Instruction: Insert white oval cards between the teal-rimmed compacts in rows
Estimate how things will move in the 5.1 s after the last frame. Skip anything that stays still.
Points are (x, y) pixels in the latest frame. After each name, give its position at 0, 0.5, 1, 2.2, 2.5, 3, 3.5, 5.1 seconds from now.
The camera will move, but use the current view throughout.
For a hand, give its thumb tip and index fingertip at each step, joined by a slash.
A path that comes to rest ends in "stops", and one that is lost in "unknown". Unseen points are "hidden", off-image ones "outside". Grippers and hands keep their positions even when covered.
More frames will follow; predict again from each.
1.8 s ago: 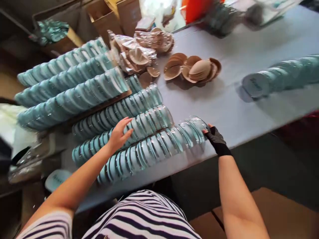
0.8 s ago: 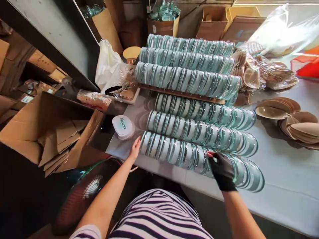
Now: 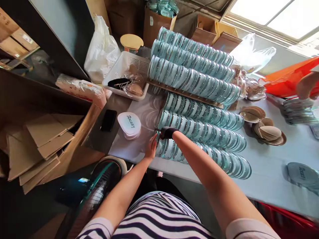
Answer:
left hand: (155, 141)/(156, 134) (156, 140)/(158, 134) (165, 145)/(165, 138) (172, 153)/(173, 141) (172, 153)/(173, 142) (182, 159)/(186, 147) (181, 158)/(186, 147) (201, 163)/(204, 151)
right hand: (162, 138)/(161, 137) (156, 156)/(156, 156) (172, 138)/(172, 138) (178, 142)/(176, 140) (173, 164)/(170, 162) (188, 143)/(188, 142) (180, 169)/(178, 167) unknown

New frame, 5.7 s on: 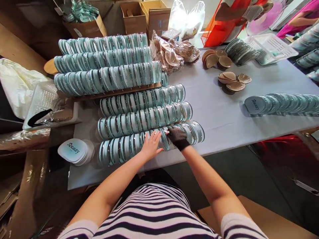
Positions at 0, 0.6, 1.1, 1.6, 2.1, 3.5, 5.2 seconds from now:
row of teal-rimmed compacts: (150, 143) (154, 143) (152, 145) (151, 144) (163, 142) (176, 141) (43, 188)
left hand: (162, 149)/(160, 135) (165, 148)/(163, 134) (174, 147)/(174, 133) (173, 146)/(174, 134) (183, 144)/(182, 131) (193, 141)/(191, 128) (77, 161)/(68, 159)
right hand: (166, 135)/(167, 135) (171, 152)/(170, 152) (174, 127)/(175, 127) (181, 150)/(180, 150) (185, 128)/(184, 127) (191, 126)/(190, 124) (83, 146)/(86, 138)

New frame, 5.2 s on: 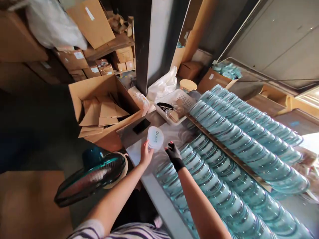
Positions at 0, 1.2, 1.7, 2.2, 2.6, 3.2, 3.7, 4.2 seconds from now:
stack of white oval cards: (156, 137) (160, 138) (164, 136) (159, 135) (157, 137) (157, 137) (195, 185) outside
left hand: (152, 148)/(149, 140) (153, 146)/(153, 136) (163, 151)/(160, 138) (151, 139)/(149, 128) (150, 139)/(151, 130) (153, 137)/(149, 131) (186, 183)/(190, 183) outside
right hand: (166, 148)/(169, 142) (164, 142)/(165, 140) unknown

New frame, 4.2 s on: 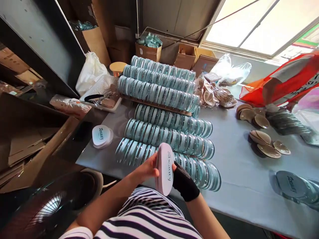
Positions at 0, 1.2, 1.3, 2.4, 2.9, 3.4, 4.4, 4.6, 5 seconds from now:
stack of white oval cards: (165, 169) (161, 152) (158, 151) (151, 167) (199, 181) (212, 169) (216, 163) (215, 164) (213, 163)
small bunch of white oval cards: hidden (130, 131) (101, 129) hidden hidden (102, 134) stops
white oval card: hidden hidden hidden hidden hidden hidden (214, 186) (214, 187) (206, 186)
left hand: (158, 174)/(172, 157) (118, 138)/(120, 132) (94, 133)/(92, 126) (151, 155)/(157, 154) (198, 181)/(196, 177) (213, 173)/(207, 168) (215, 165)/(212, 160) (216, 165)/(211, 160) (212, 164)/(209, 159)
right hand: (172, 164)/(164, 161) (165, 153)/(162, 150) (162, 150)/(160, 149) (165, 168)/(166, 169) (214, 186)/(204, 179) unknown

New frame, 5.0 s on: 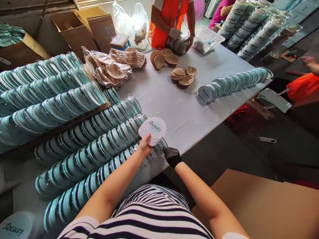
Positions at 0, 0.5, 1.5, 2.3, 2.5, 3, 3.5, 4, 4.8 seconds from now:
stack of white oval cards: (153, 130) (150, 130) (144, 138) (140, 136) (141, 137) (140, 142) (130, 142) stops
white oval card: hidden hidden (168, 134) (155, 149) hidden hidden hidden hidden hidden
white oval card: hidden hidden hidden hidden hidden hidden (155, 165) (150, 164) (148, 157)
left hand: (151, 133)/(150, 130) (148, 133)/(148, 131) (143, 141)/(141, 136) (139, 140)/(138, 136) (139, 141)/(139, 136) (140, 145)/(138, 140) (129, 144)/(127, 141) stops
right hand: (164, 150)/(162, 151) (160, 142)/(158, 148) (169, 145)/(168, 142) (157, 153)/(157, 153) (155, 154)/(154, 154) (152, 141)/(156, 131) (162, 168)/(162, 163) (154, 170)/(154, 166) (148, 160)/(149, 159)

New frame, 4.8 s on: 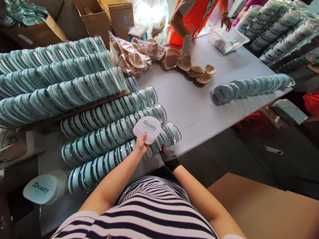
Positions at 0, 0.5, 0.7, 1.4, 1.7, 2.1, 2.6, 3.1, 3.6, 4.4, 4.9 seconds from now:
stack of white oval cards: (148, 129) (147, 129) (147, 132) (135, 133) (137, 133) (137, 134) (135, 139) (125, 137) (127, 138) (127, 138) (117, 144)
white oval card: hidden hidden hidden (159, 162) (151, 150) hidden hidden hidden hidden hidden hidden
white oval card: hidden hidden hidden hidden hidden hidden hidden (152, 164) (143, 159) hidden hidden
left hand: (146, 132)/(144, 128) (147, 132)/(145, 128) (147, 134)/(145, 130) (135, 136)/(133, 132) (136, 136)/(135, 132) (136, 137)/(134, 132) (135, 141)/(133, 136) (125, 139)/(123, 135) (126, 141)/(126, 136) (127, 141)/(126, 137) (118, 146)/(118, 141)
right hand: (161, 148)/(161, 148) (158, 143)/(158, 144) (163, 131)/(164, 125) (164, 168)/(163, 164) (153, 154)/(156, 153) (150, 154)/(149, 154) (145, 137)/(147, 127) (158, 168)/(158, 165) (145, 161)/(146, 160) (137, 149)/(140, 149) (137, 155)/(139, 153)

